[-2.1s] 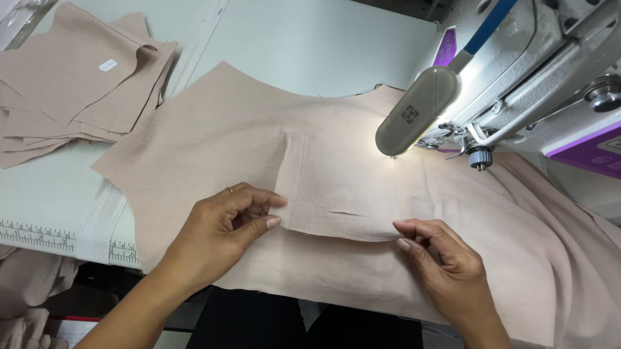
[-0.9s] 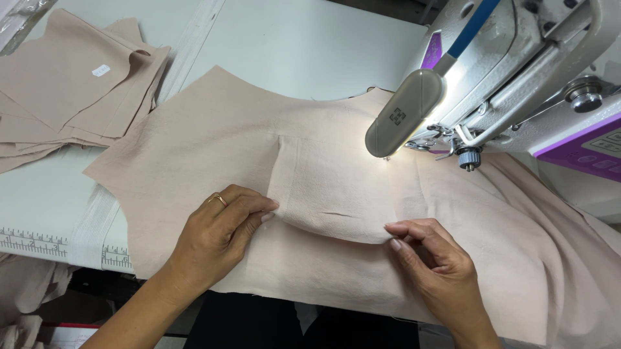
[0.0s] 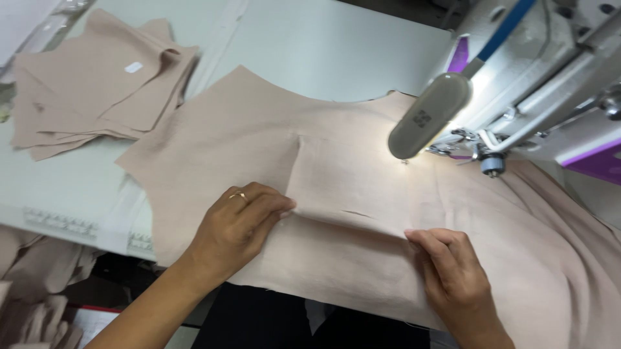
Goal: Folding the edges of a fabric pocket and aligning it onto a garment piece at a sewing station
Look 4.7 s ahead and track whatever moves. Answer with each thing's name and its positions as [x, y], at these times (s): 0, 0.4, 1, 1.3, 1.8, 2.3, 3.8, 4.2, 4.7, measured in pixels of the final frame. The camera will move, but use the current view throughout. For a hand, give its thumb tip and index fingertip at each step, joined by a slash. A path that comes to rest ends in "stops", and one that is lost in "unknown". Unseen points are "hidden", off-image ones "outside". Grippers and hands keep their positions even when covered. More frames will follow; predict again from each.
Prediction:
beige fabric pocket: [351, 186] [349, 189] [350, 191] [349, 192] [345, 192] [335, 191] stops
left hand: [283, 207]/[290, 202] [275, 212]/[285, 218] [289, 218]/[289, 218] [274, 212]/[288, 216] [277, 225]/[287, 215] [274, 228]/[279, 219] [264, 233]/[268, 221] [278, 224]/[276, 217] [277, 212]/[277, 215]
right hand: [423, 249]/[412, 230] [418, 259]/[406, 236] [416, 255]/[408, 238] [407, 249]/[405, 236] [378, 257]/[374, 240] [297, 234]/[291, 219] [286, 230]/[284, 222] [289, 231]/[286, 223] [295, 228]/[295, 219]

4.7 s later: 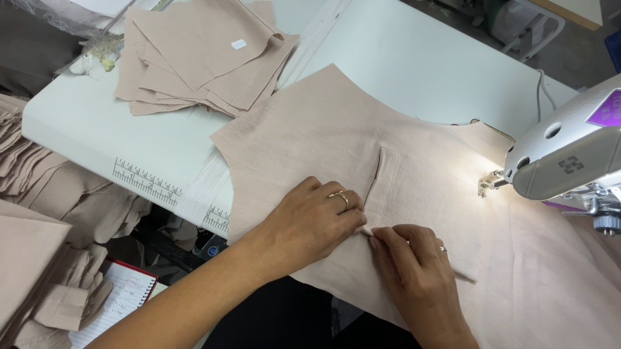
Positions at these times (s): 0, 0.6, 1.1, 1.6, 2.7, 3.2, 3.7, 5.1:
left hand: [359, 219]/[357, 221] [355, 223]/[349, 229] [344, 233]/[357, 223] [343, 233]/[355, 225] [340, 233]/[349, 225] [345, 230]/[350, 225] [351, 219]/[345, 224] [340, 235]/[346, 212]
right hand: [377, 239]/[379, 230] [376, 242]/[376, 232] [378, 254]/[371, 234] [366, 239]/[366, 234] [402, 196]/[375, 156] [370, 237]/[368, 219] [371, 237]/[374, 221] [367, 236]/[364, 226]

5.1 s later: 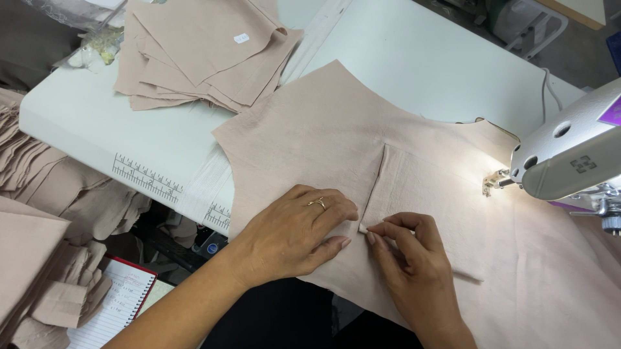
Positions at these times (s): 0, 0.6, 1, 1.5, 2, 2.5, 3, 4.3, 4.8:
left hand: [347, 238]/[354, 215] [348, 237]/[353, 215] [349, 237]/[352, 223] [350, 238]/[350, 228] [354, 244]/[362, 231] [356, 242]/[362, 232] [359, 248]/[359, 232] [349, 247]/[367, 231] [352, 246]/[369, 230]
right hand: [373, 239]/[371, 229] [374, 234]/[370, 230] [374, 238]/[372, 229] [370, 239]/[373, 231] [379, 241]/[370, 229] [385, 245]/[389, 233] [400, 263]/[384, 236] [478, 284]/[477, 257] [486, 286]/[482, 264]

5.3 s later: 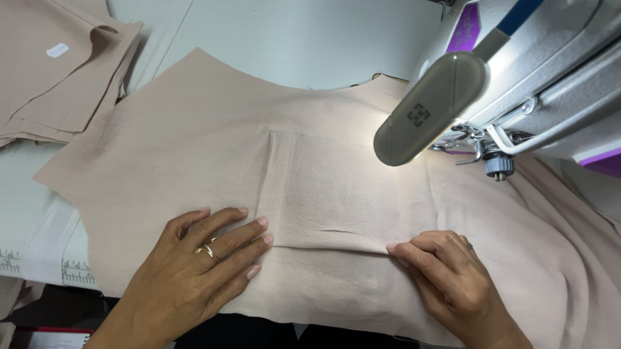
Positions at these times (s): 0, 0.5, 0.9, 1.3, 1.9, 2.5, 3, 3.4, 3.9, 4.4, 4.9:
right hand: [406, 261]/[395, 246] [400, 260]/[398, 246] [349, 264]/[329, 239] [346, 269]/[326, 246] [326, 278]/[300, 245] [387, 267]/[376, 252] [400, 272]/[395, 255] [399, 265]/[400, 253] [401, 265]/[400, 250] [405, 257]/[409, 247] [419, 272]/[403, 256]

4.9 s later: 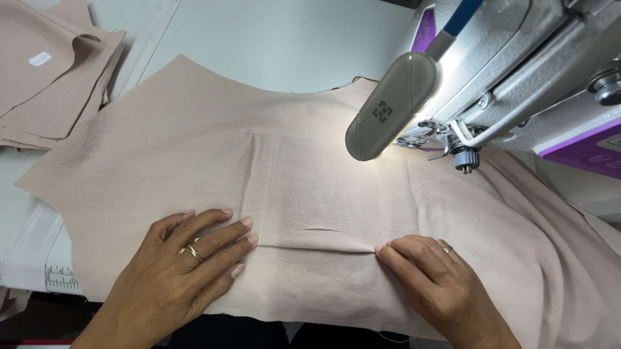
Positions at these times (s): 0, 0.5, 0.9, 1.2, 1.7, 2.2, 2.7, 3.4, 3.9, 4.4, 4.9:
left hand: [238, 263]/[256, 240] [238, 264]/[255, 241] [238, 264]/[258, 240] [239, 265]/[258, 242] [248, 260]/[249, 250] [364, 276]/[363, 260] [370, 276]/[369, 266] [365, 257]/[362, 255] [368, 256]/[359, 253] [358, 244]/[358, 255] [371, 251]/[370, 253]
right hand: [398, 264]/[383, 249] [376, 258]/[380, 248] [401, 272]/[382, 251] [406, 283]/[382, 255] [391, 274]/[378, 260] [393, 275]/[376, 261] [385, 264]/[386, 255] [388, 261]/[385, 249] [384, 261]/[381, 250] [384, 256]/[383, 248] [384, 254]/[387, 249]

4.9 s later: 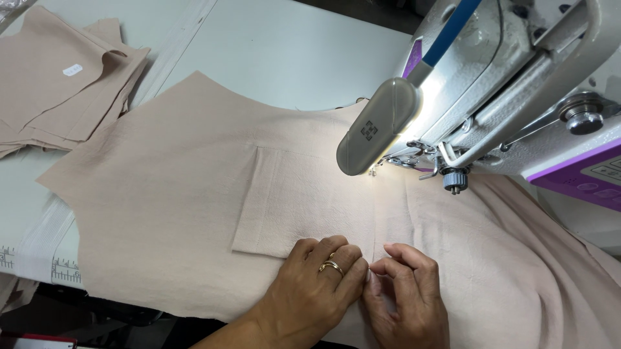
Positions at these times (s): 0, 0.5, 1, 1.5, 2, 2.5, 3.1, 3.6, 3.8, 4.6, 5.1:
left hand: [358, 264]/[358, 266] [365, 264]/[360, 263] [359, 269]/[364, 263] [360, 261]/[363, 263] [349, 262]/[358, 263] [356, 264]/[358, 271] [353, 288]/[364, 274] [345, 290]/[361, 272] [347, 288]/[361, 272] [343, 291]/[355, 276] [342, 277]/[354, 276]
right hand: [374, 270]/[377, 265] [372, 274]/[372, 263] [383, 272]/[371, 262] [392, 271]/[371, 264] [387, 286]/[384, 272] [380, 305]/[370, 292] [381, 310]/[371, 297] [365, 315]/[360, 297] [364, 316]/[360, 298] [360, 320]/[356, 300] [419, 230]/[383, 205]

